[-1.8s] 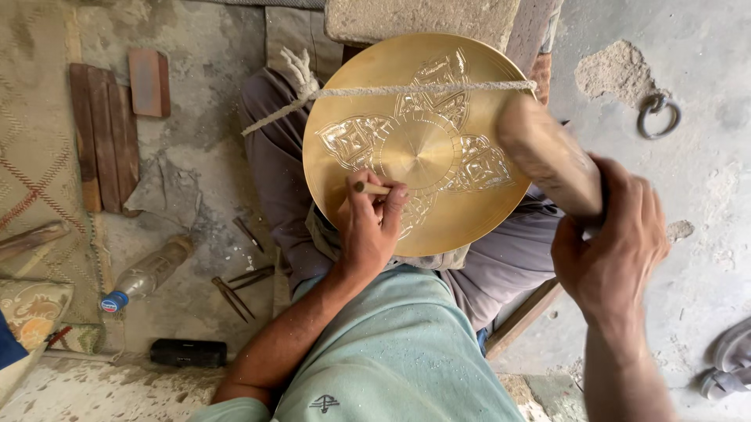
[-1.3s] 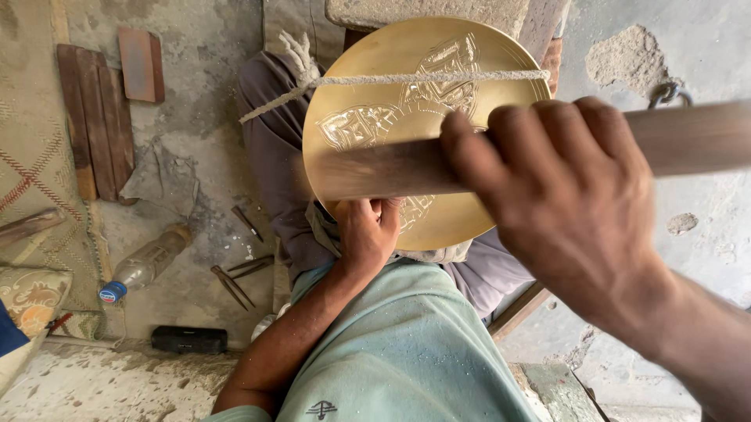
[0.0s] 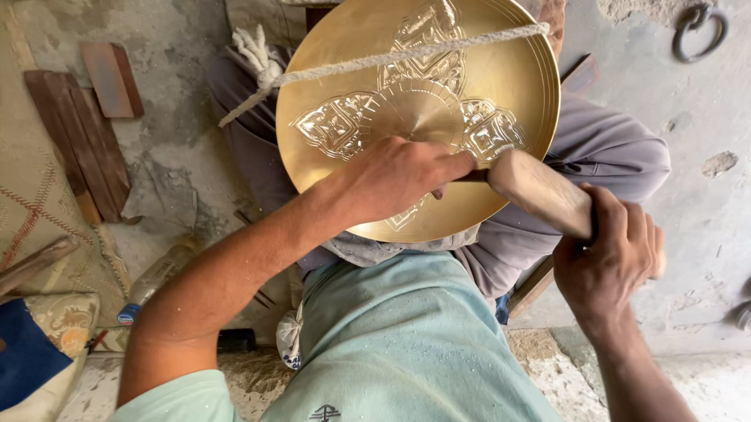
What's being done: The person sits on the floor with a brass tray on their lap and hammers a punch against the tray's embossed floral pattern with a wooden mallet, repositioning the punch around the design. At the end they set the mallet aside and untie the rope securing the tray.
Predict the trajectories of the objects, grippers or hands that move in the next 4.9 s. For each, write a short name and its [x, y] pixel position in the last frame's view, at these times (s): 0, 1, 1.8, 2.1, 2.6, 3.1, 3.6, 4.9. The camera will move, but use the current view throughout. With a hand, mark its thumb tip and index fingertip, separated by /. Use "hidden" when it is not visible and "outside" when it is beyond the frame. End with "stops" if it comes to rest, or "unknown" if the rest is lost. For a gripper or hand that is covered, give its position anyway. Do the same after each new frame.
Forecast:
wooden mallet: [569, 211] [586, 129] [650, 154] [712, 109] [629, 155] [690, 153] [662, 152] [625, 165]
metal punch: [467, 176] [408, 156] [449, 151] [434, 146] [448, 153] [442, 150] [458, 153] [453, 151]
left hand: [446, 183]/[471, 160] [426, 168]/[410, 142] [441, 167]/[457, 136] [443, 166]/[438, 135] [442, 167]/[455, 141] [447, 167]/[448, 138] [448, 168]/[465, 138] [455, 171]/[461, 142]
right hand: [582, 215]/[602, 187] [612, 131]/[616, 106] [605, 176]/[637, 150] [608, 159]/[641, 120] [607, 164]/[632, 136] [606, 165]/[645, 132] [615, 186]/[640, 149] [620, 173]/[638, 148]

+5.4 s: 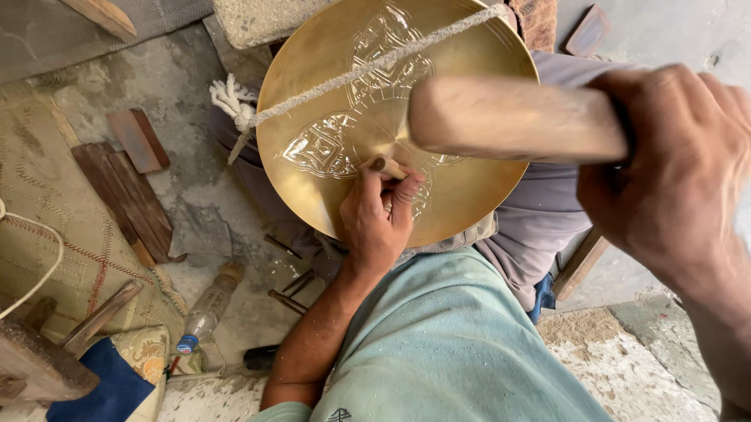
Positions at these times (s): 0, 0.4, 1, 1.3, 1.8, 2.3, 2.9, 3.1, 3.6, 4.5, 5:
wooden mallet: [581, 124] [517, 111] [579, 142] [648, 156] [556, 243] [603, 225] [637, 188] [625, 194] [658, 151] [639, 129] [678, 109]
metal punch: [391, 169] [397, 175] [420, 168] [453, 170] [489, 205] [479, 187] [445, 142] [473, 156] [425, 153] [442, 153] [440, 153]
left hand: [418, 176]/[405, 171] [418, 181]/[408, 177] [434, 177]/[423, 159] [453, 189]/[459, 162] [467, 190]/[500, 193] [457, 194]/[478, 177] [457, 167]/[452, 128] [467, 177]/[479, 141] [440, 170]/[426, 143] [452, 169]/[448, 140] [453, 173]/[444, 140]
right hand: [578, 146]/[585, 113] [546, 119]/[527, 79] [613, 149]/[606, 112] [623, 193]/[640, 144] [553, 258]/[573, 240] [573, 223]/[603, 212] [594, 204]/[637, 193] [612, 215]/[643, 203] [612, 170]/[663, 150] [638, 136]/[667, 112] [641, 142]/[637, 117]

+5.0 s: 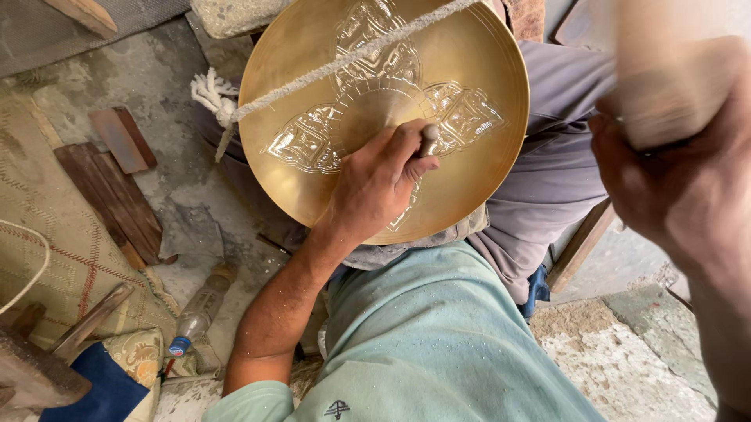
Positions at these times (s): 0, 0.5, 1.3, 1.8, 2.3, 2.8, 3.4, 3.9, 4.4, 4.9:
wooden mallet: [663, 88] [639, 90] [647, 97] [685, 71] [613, 143] [660, 199] [530, 135] [507, 123] [541, 123] [621, 218]
metal punch: [426, 142] [425, 138] [452, 142] [418, 137] [459, 148] [464, 157] [404, 156] [376, 170] [406, 153] [475, 171]
left hand: [440, 161]/[430, 128] [438, 156]/[426, 123] [437, 162]/[456, 125] [434, 158]/[420, 127] [445, 169]/[460, 133] [440, 169]/[472, 142] [420, 163]/[404, 148] [403, 164]/[384, 153] [423, 163]/[406, 148] [444, 173]/[479, 160]
right hand: [628, 123]/[623, 98] [616, 113]/[662, 75] [602, 132]/[628, 94] [589, 123]/[646, 60] [615, 172]/[631, 148] [593, 205]/[622, 181] [570, 119]/[562, 111] [545, 131]/[538, 65] [577, 137]/[572, 94] [568, 223]/[595, 212]

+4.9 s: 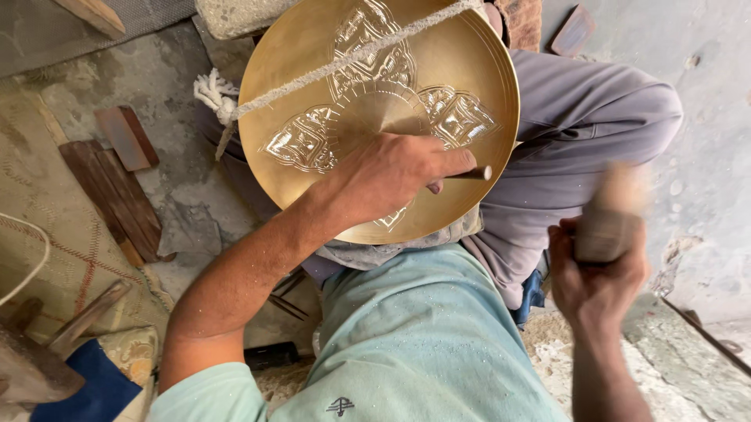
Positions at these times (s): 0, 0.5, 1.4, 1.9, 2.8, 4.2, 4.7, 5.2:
wooden mallet: [610, 223] [598, 173] [443, 165] [461, 149] [470, 133] [472, 180] [612, 151] [610, 129]
metal punch: [467, 173] [344, 180] hidden hidden hidden [323, 181] [411, 158] [411, 164]
left hand: [437, 174]/[471, 163] [376, 174]/[360, 171] [404, 176]/[395, 183] [399, 179]/[383, 166] [398, 181]/[374, 159] [371, 177]/[341, 167] [425, 175]/[411, 143] [423, 180]/[415, 152]
right hand: [559, 227]/[585, 216] [555, 202]/[591, 176] [451, 141]/[412, 115] [463, 120]/[432, 102] [483, 105]/[461, 94] [528, 152]/[469, 127] [648, 163]/[638, 117] [607, 153]/[620, 110]

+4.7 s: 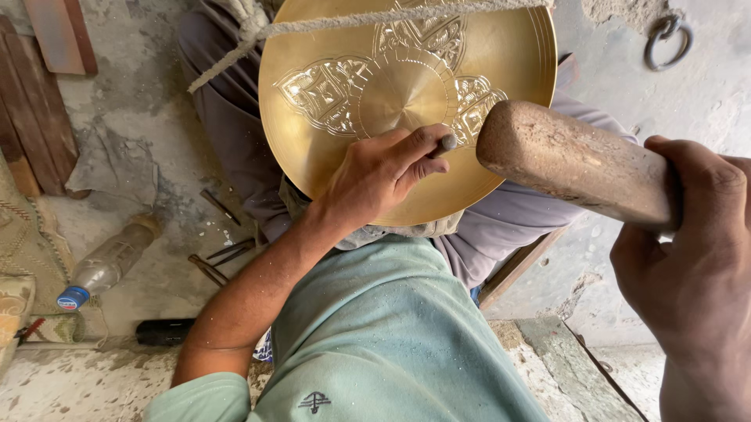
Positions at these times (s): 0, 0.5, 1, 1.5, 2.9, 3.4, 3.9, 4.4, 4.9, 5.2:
wooden mallet: [628, 182] [627, 164] [572, 178] [585, 168] [547, 194] [581, 133] [517, 145] [536, 137] [566, 126] [521, 114]
metal punch: [440, 147] [438, 152] [436, 159] [440, 148] [464, 172] [435, 149] [375, 177] [391, 159] [319, 137] [344, 147]
left hand: [447, 167]/[448, 131] [443, 171]/[448, 141] [443, 174]/[454, 134] [443, 165]/[446, 135] [443, 174]/[469, 158] [431, 169]/[440, 141] [398, 175]/[378, 167] [410, 169]/[390, 160] [349, 148]/[330, 137] [370, 157]/[346, 145]
right hand: [648, 199]/[664, 157] [614, 184]/[643, 149] [607, 179]/[614, 161] [614, 185]/[628, 149] [553, 212]/[571, 185] [568, 171]/[592, 132] [516, 132]/[504, 103] [560, 117]/[542, 102] [591, 162]/[595, 106] [560, 141]/[552, 84]

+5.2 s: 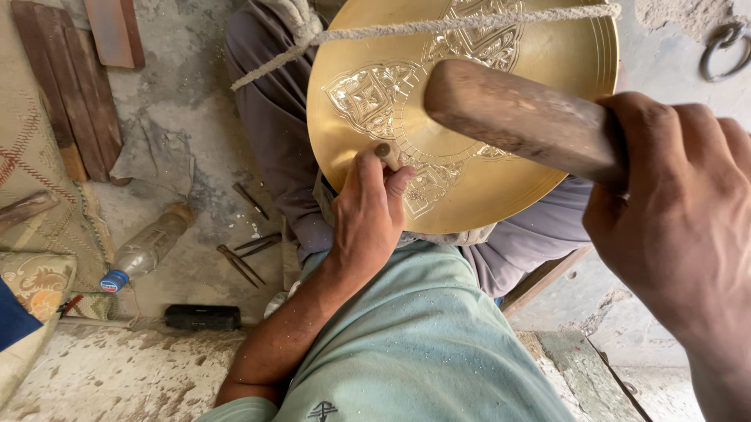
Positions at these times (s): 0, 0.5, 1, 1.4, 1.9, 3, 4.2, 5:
wooden mallet: [581, 138] [545, 120] [586, 205] [589, 229] [606, 201] [593, 183] [626, 162] [586, 150]
metal punch: [388, 158] [393, 154] [449, 171] [468, 188] [461, 163] [463, 165] [454, 157] [441, 156]
left hand: [413, 169]/[390, 156] [415, 171]/[395, 157] [434, 183]/[451, 155] [440, 191]/[472, 176] [456, 191]/[470, 147] [455, 188]/[471, 150] [451, 178]/[457, 149] [444, 180]/[445, 145]
right hand: [620, 168]/[620, 110] [579, 136]/[565, 90] [602, 209]/[601, 179] [556, 246]/[587, 228] [606, 224]/[633, 188] [612, 208]/[613, 157] [593, 194]/[634, 155] [615, 181]/[617, 141]

